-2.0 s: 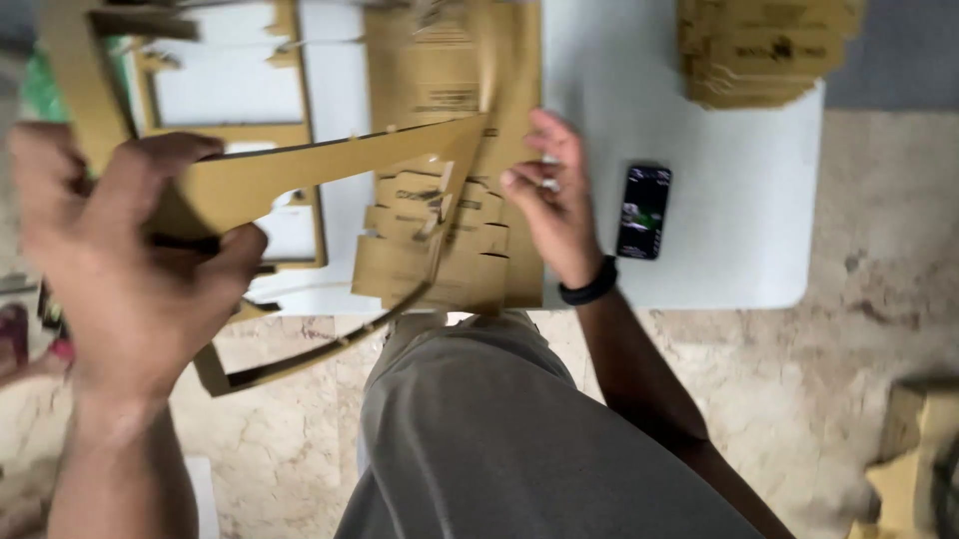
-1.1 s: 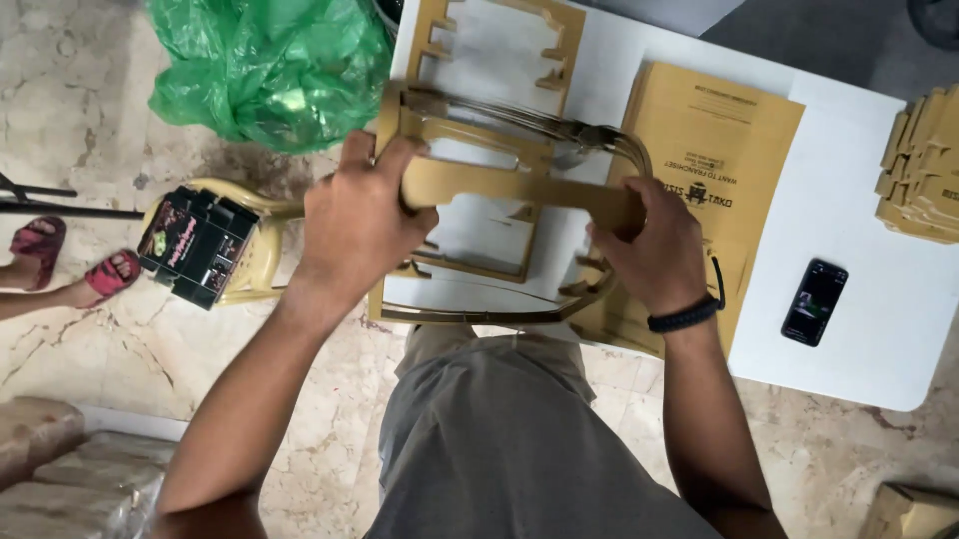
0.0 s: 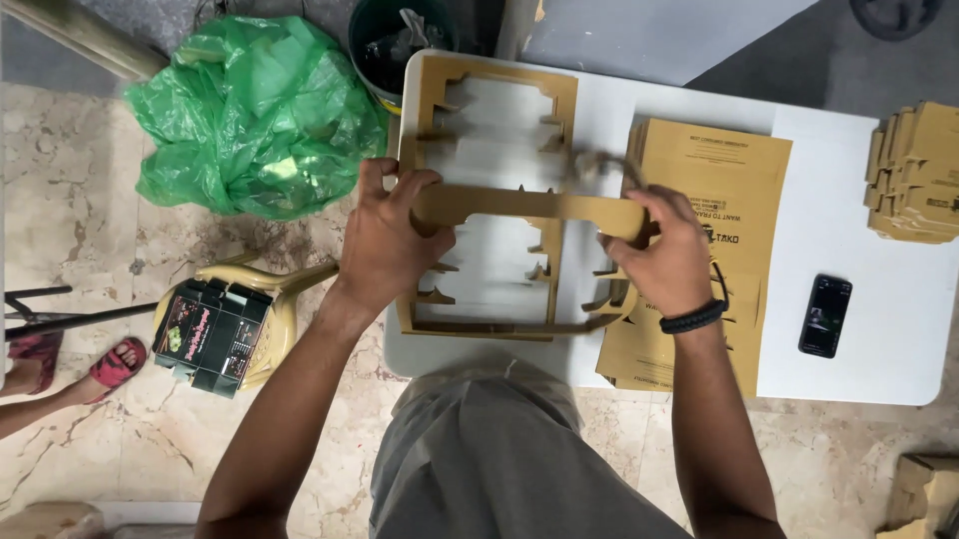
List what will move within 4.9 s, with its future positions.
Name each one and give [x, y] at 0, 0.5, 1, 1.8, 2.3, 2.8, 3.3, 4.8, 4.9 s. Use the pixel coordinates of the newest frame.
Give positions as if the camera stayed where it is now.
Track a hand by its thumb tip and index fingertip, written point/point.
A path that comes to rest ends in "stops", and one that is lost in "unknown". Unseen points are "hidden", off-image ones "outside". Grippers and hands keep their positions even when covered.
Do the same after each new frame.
bunch of cut-out cardboard frames: [524, 205] [486, 215] [490, 214] [501, 213] stops
left hand: [438, 233]/[434, 183] [436, 229]/[426, 194] [436, 227]/[430, 193] [437, 228]/[433, 209] stops
right hand: [615, 237]/[632, 189] [530, 237]/[547, 199] [541, 233]/[551, 205] [563, 153]/[569, 138] [573, 151]/[574, 143] [569, 148]/[576, 136] [572, 145]/[574, 138] [566, 145]/[568, 114] [568, 122]/[581, 96]

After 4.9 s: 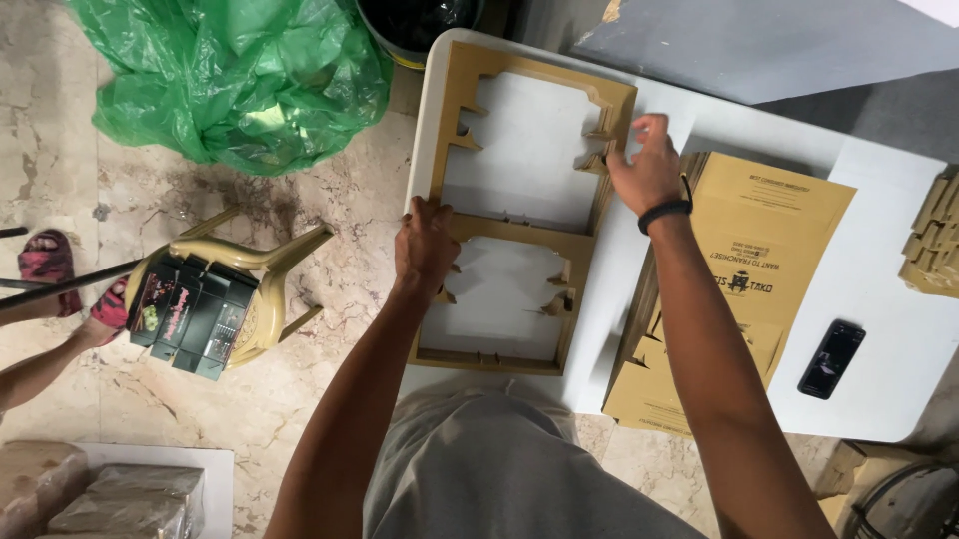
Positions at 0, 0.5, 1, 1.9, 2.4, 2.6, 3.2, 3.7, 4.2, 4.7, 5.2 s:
bunch of die-cut box blanks: [653, 374] [653, 374] [653, 374] [683, 373] [674, 370] [717, 403] [761, 465] [814, 486] [885, 537] outside outside
stack of long printed cardboard sheets: [737, 290] [737, 290] [737, 290] [737, 290] [726, 289] [737, 312] stops
left hand: [446, 243]/[448, 217] [440, 245]/[445, 210] [443, 242]/[446, 214] [594, 381]/[598, 357] [650, 386]/[626, 372] [725, 438]/[707, 425] [753, 515]/[726, 484] [763, 515]/[740, 489] outside/[823, 518] outside [777, 472]/[764, 441]
right hand: [616, 155]/[637, 127] [610, 118]/[624, 84] [606, 114]/[630, 66] [715, 426]/[743, 417] [700, 407]/[704, 396] [727, 428]/[721, 400] [781, 491]/[773, 464] [834, 509]/[832, 478] [882, 506]/[912, 482] outside outside

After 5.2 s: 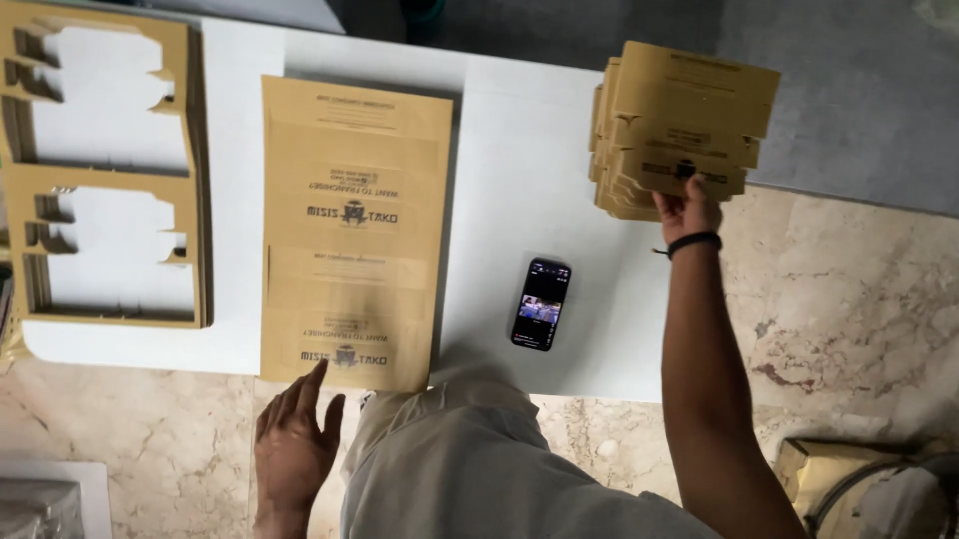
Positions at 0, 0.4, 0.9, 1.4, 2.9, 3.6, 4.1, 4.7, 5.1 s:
bunch of die-cut box blanks: [692, 127] [653, 188] stops
stack of long printed cardboard sheets: [354, 237] [354, 237] [344, 237] [336, 247] [349, 240] [347, 239] [336, 247] stops
left hand: [339, 399]/[323, 363] [284, 376]/[253, 352] [276, 375]/[267, 351] [242, 378]/[249, 364] [263, 376]/[262, 358] [250, 369]/[257, 359] [232, 373]/[243, 361] [217, 351]/[219, 337] [171, 299]/[191, 296]
right hand: [694, 172]/[685, 177] [666, 256]/[667, 248] [397, 389]/[435, 368] [396, 389]/[432, 375] [408, 377]/[430, 362] [410, 372]/[433, 361] [427, 366]/[446, 353] [445, 357]/[445, 334] [422, 311]/[411, 297]

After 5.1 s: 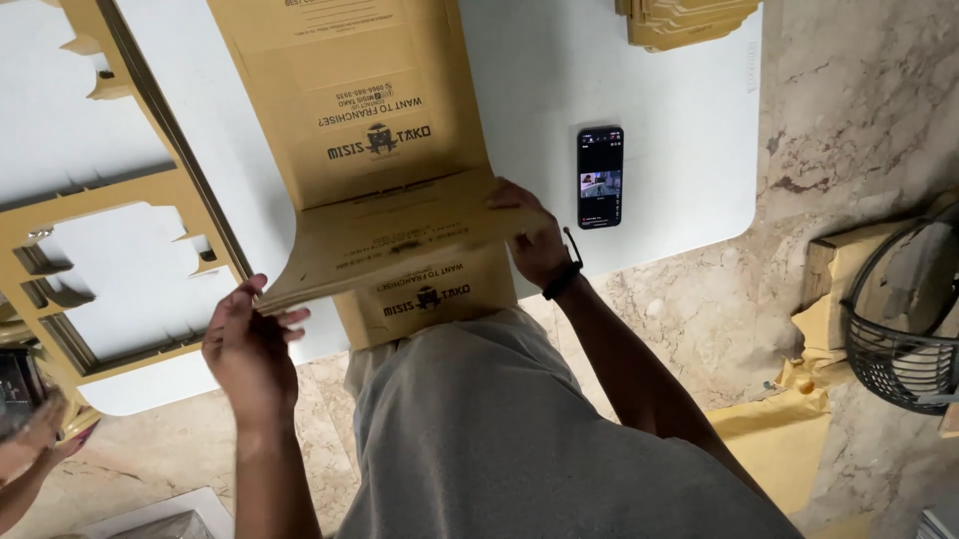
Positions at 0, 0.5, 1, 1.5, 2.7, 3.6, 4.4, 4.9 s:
stack of long printed cardboard sheets: [387, 168] [376, 140] [376, 137] [371, 140] [384, 172] [386, 160] stops
left hand: [243, 294]/[260, 283] [260, 144]/[278, 164] [280, 143]/[276, 158] [247, 214]/[270, 193] [327, 287]/[334, 296] [349, 280]/[351, 275] [335, 288]/[334, 285] [330, 291]/[329, 287]
right hand: [498, 217]/[484, 205] [463, 98]/[474, 116] [449, 93]/[472, 114] [509, 140]/[481, 122] [442, 291]/[445, 263] [327, 265]/[351, 273] [318, 303]/[370, 313] [319, 305]/[366, 313]

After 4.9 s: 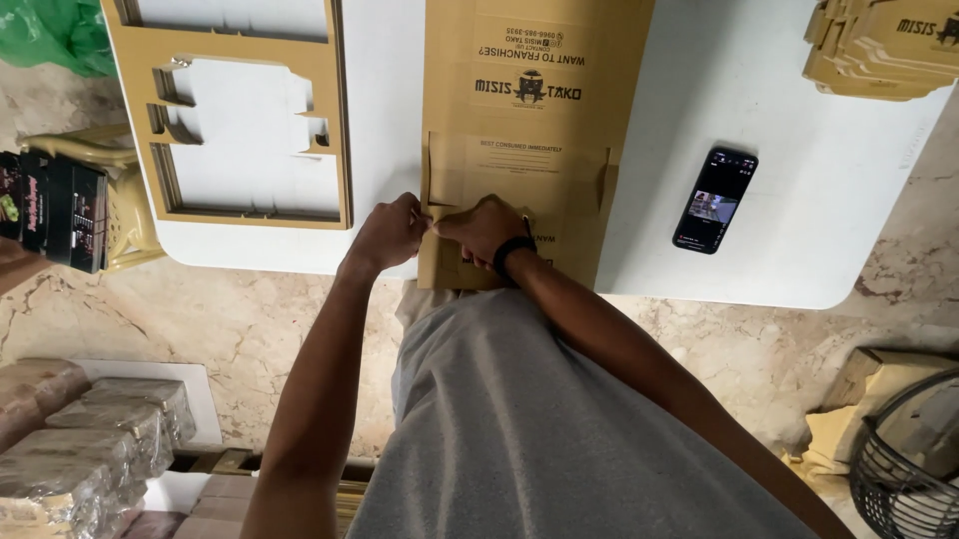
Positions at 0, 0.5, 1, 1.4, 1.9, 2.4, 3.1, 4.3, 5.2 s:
left hand: [423, 223]/[421, 220] [436, 222]/[419, 221] [437, 215]/[424, 234] [439, 219]/[418, 232] [453, 256]/[444, 262] [454, 239]/[428, 242] [455, 248]/[436, 239] [453, 242]/[436, 259] [452, 246]/[439, 252]
right hand: [424, 230]/[463, 254] [437, 222]/[460, 247] [455, 223]/[465, 244] [442, 225]/[461, 251] [453, 254]/[479, 252] [467, 258]/[479, 269] [467, 252]/[475, 267] [474, 238]/[479, 252] [466, 241]/[479, 255]

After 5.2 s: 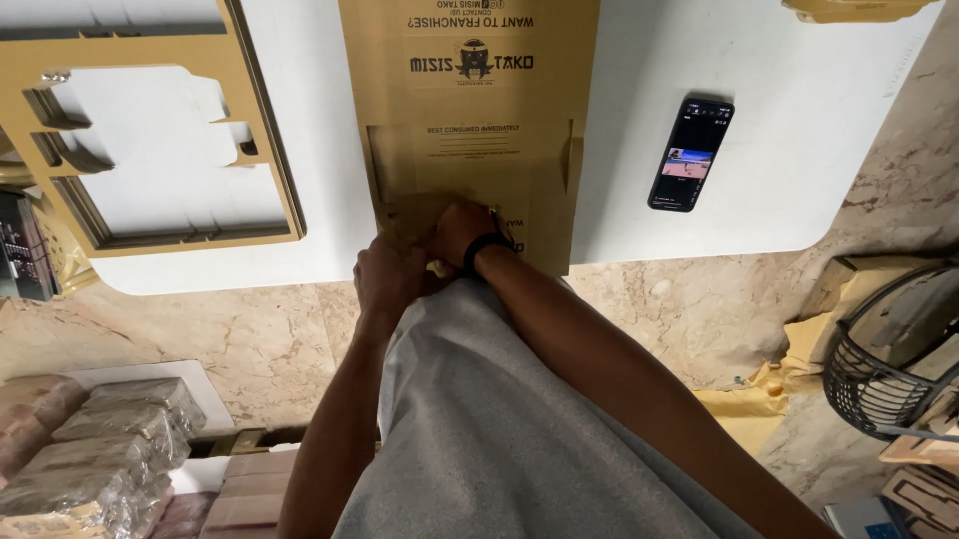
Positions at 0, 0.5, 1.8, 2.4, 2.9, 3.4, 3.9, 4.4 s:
stack of long printed cardboard sheets: [474, 96] [466, 98] [474, 96] [474, 92] [482, 96] [467, 111] [469, 106] [455, 102]
left hand: [417, 250]/[404, 254] [431, 255]/[408, 264] [430, 262]/[393, 249] [426, 262]/[388, 253] [434, 274]/[399, 253] [398, 277]/[327, 212] [532, 193]/[500, 107] [537, 244]/[499, 150]
right hand: [431, 242]/[447, 254] [432, 244]/[441, 250] [437, 258]/[453, 267] [440, 253]/[456, 260] [566, 230]/[572, 237] [522, 255]/[523, 249] [513, 255]/[521, 262] [539, 243]/[545, 232]

